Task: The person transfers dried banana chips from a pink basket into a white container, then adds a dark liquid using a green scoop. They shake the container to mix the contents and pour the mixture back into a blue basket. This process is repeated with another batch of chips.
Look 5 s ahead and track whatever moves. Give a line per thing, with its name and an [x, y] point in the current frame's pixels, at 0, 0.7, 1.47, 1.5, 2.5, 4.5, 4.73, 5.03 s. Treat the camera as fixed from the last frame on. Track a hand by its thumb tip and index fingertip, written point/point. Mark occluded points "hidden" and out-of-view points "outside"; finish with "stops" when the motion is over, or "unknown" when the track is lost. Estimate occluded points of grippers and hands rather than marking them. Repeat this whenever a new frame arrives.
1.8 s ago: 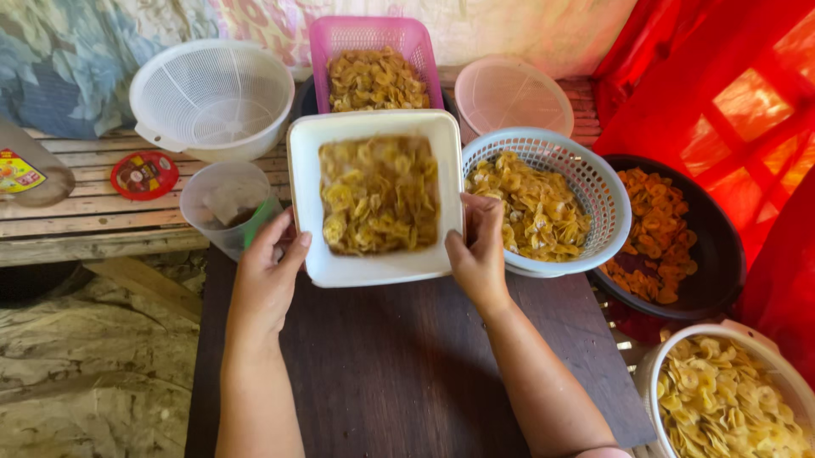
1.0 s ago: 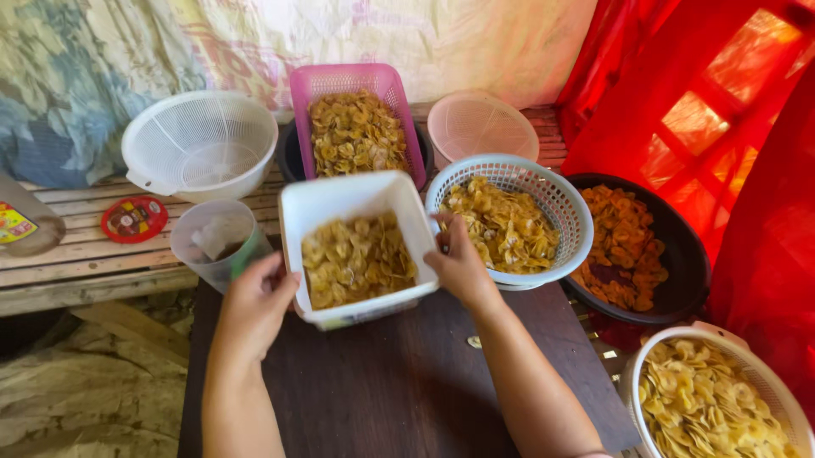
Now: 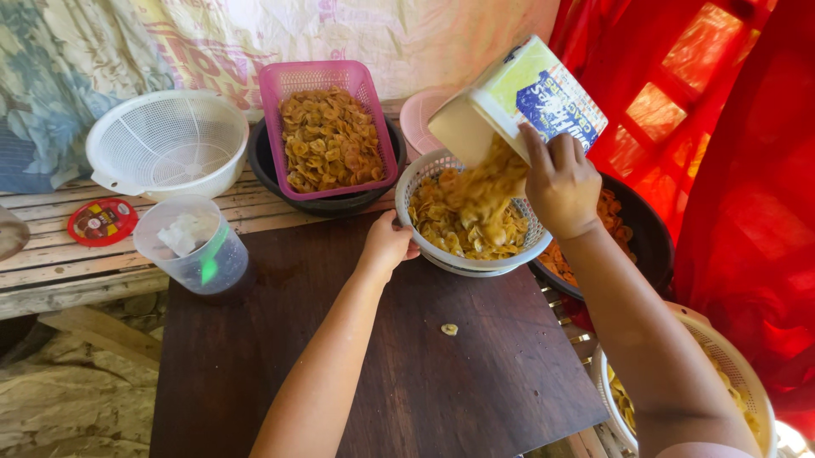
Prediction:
white square plastic tub: [520, 108] [546, 140] [553, 138] [558, 135] [593, 146] hidden hidden [296, 323]
batch of syrup-coated banana chips: [484, 191] [472, 216] stops
left hand: [412, 227]/[407, 213] [412, 231]/[411, 218] [414, 228]/[411, 216] [414, 227]/[410, 215] [399, 211]/[379, 190] unknown
right hand: [544, 156]/[524, 123] [571, 193]/[551, 172] [575, 195]/[559, 179] [576, 194]/[559, 178] [645, 197]/[658, 159] [569, 229]/[589, 203] [543, 244]/[563, 211] [540, 250]/[563, 215]

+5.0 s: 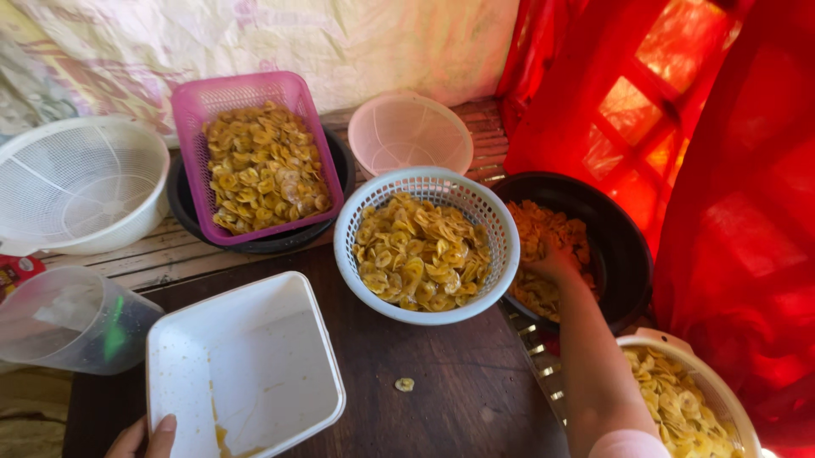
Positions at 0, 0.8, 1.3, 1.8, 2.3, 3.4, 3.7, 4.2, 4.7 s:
white square plastic tub: [244, 369] [261, 349] [268, 352] [277, 341] [288, 339] stops
handful of banana chips: hidden [576, 255] [585, 244] [600, 229] [352, 255] [297, 350] stops
handful of banana chips: hidden hidden hidden hidden hidden hidden hidden [555, 285] [594, 262]
left hand: [168, 418]/[162, 404] [188, 383]/[181, 375] [185, 378]/[175, 359] [191, 367]/[184, 345] [198, 361]/[191, 340] [212, 362]/[201, 341] stops
right hand: [515, 266]/[539, 224] [568, 234]/[570, 228] [581, 227]/[589, 220] [599, 202]/[596, 204] [308, 271]/[310, 232] [536, 269]/[552, 278] [518, 276]/[529, 263] [539, 269]/[550, 256] [583, 232]/[582, 225]

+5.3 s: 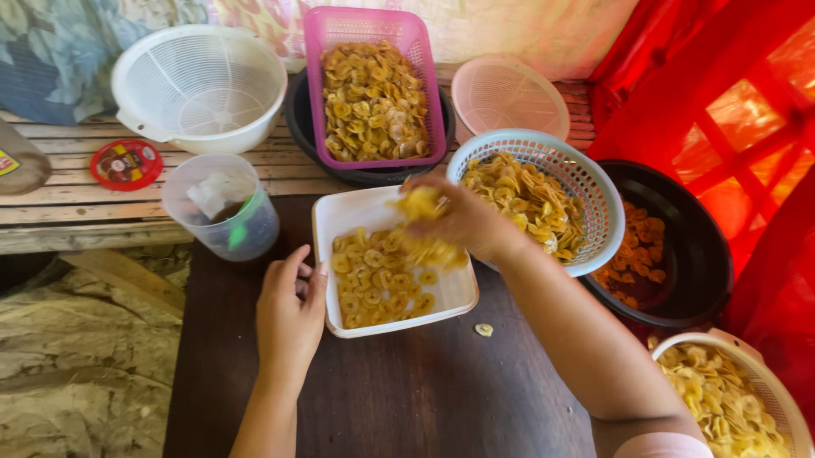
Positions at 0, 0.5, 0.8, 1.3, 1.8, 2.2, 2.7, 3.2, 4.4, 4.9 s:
clear plastic pitcher: [222, 207] [233, 213] [260, 223] [274, 219] [277, 227] [280, 228] stops
green measuring scoop: [239, 226] [239, 226] [265, 232] [277, 241] [291, 230] [312, 214] [413, 234] [313, 207] [325, 214] [408, 244]
left hand: [318, 264]/[301, 245] [187, 187]/[179, 195] [224, 205]/[218, 215] [247, 220]/[236, 222] [243, 209]/[236, 222] stops
right hand: [414, 235]/[407, 196] [271, 206]/[273, 190] [280, 237]/[282, 198] [293, 229]/[288, 227] [319, 210]/[320, 212] [374, 195]/[371, 204] [463, 233]/[460, 226] [373, 195]/[371, 186] [392, 191]/[388, 201] [462, 258]/[452, 244]

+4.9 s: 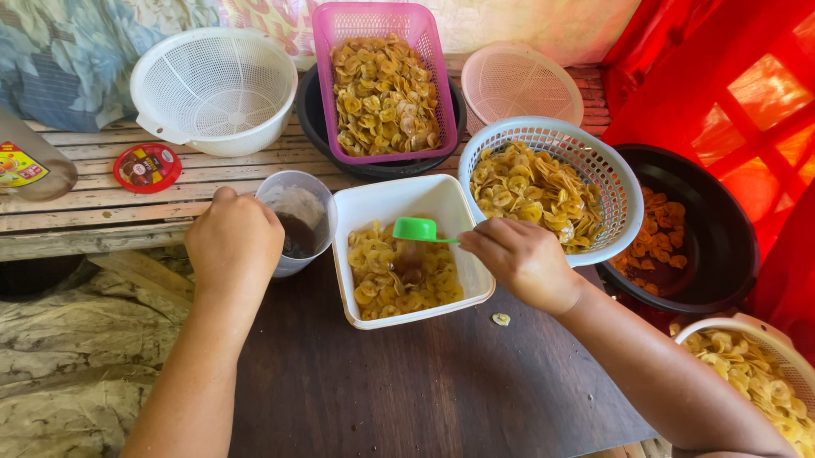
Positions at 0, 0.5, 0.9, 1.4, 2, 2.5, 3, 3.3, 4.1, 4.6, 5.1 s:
white square plastic tub: [410, 251] [410, 251] [410, 251] [410, 251] [410, 251] [410, 251] [402, 247] [387, 213] [379, 190] [378, 174] [373, 170]
clear plastic pitcher: [295, 221] [296, 220] [293, 218] [293, 221] [283, 218] [257, 210] [229, 197] stops
green measuring scoop: [422, 230] [298, 215] [298, 223] [362, 198] [391, 193] [245, 217] stops
left hand: [258, 203]/[254, 216] [263, 202]/[258, 213] [262, 202]/[258, 217] [259, 203]/[255, 217] [241, 195]/[239, 208] [208, 186]/[204, 199] [296, 233]/[281, 234] [323, 220]/[320, 208] [318, 204]/[308, 174] [313, 202]/[305, 178] [306, 203]/[298, 179]
right hand: [476, 242]/[466, 228] [324, 201]/[321, 197] [311, 203]/[312, 199] [431, 170]/[426, 178] [445, 210]/[438, 198] [354, 204]/[358, 173] [456, 253]/[471, 216] [459, 210]/[467, 174] [452, 190]/[458, 150] [455, 196]/[461, 155] [454, 203]/[460, 155]

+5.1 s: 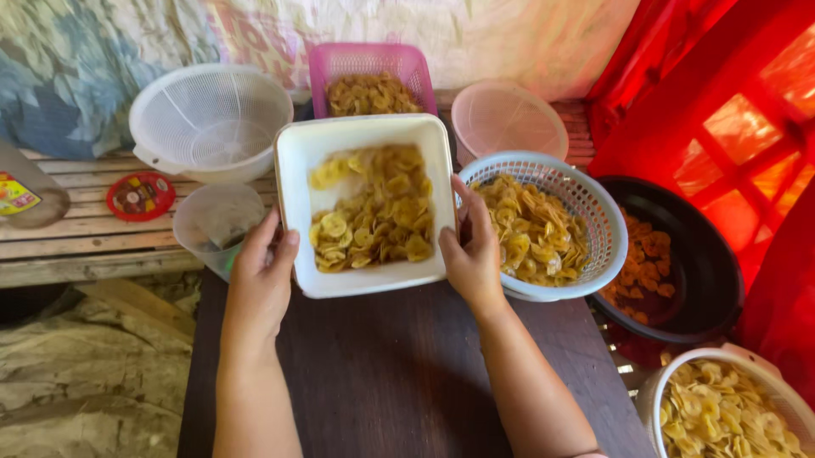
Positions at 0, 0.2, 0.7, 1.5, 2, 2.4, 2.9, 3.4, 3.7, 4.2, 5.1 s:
white square plastic tub: [367, 205] [370, 217] [377, 219] [377, 218] [377, 234] [378, 206] [378, 206] [375, 216] stops
left hand: [300, 238]/[293, 213] [306, 240]/[306, 219] [311, 239]/[310, 218] [312, 241]/[313, 220] [313, 242]/[314, 228] [313, 242]/[312, 224] [314, 243]/[313, 223] [310, 241]/[309, 222] [309, 241]/[306, 221] [312, 243]/[310, 228] [309, 246]/[307, 235]

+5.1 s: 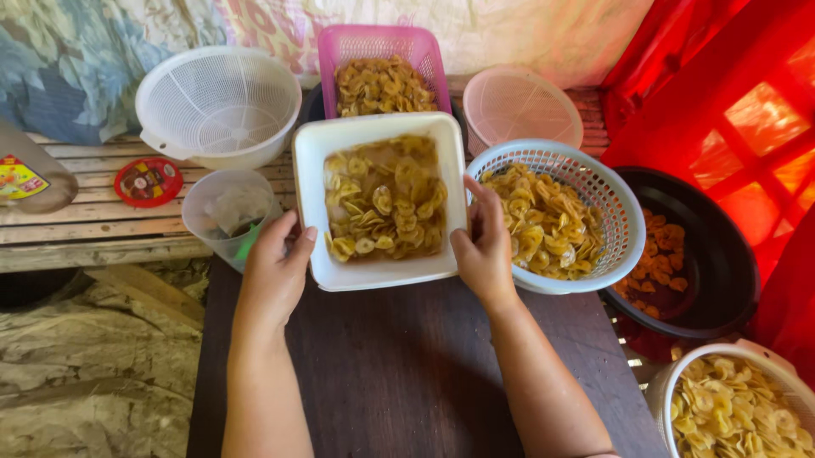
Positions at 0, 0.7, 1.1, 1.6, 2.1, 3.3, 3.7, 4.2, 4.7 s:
white square plastic tub: [381, 201] [384, 215] [384, 198] [388, 195] [386, 212] [384, 198] [380, 230] [378, 208] [380, 197]

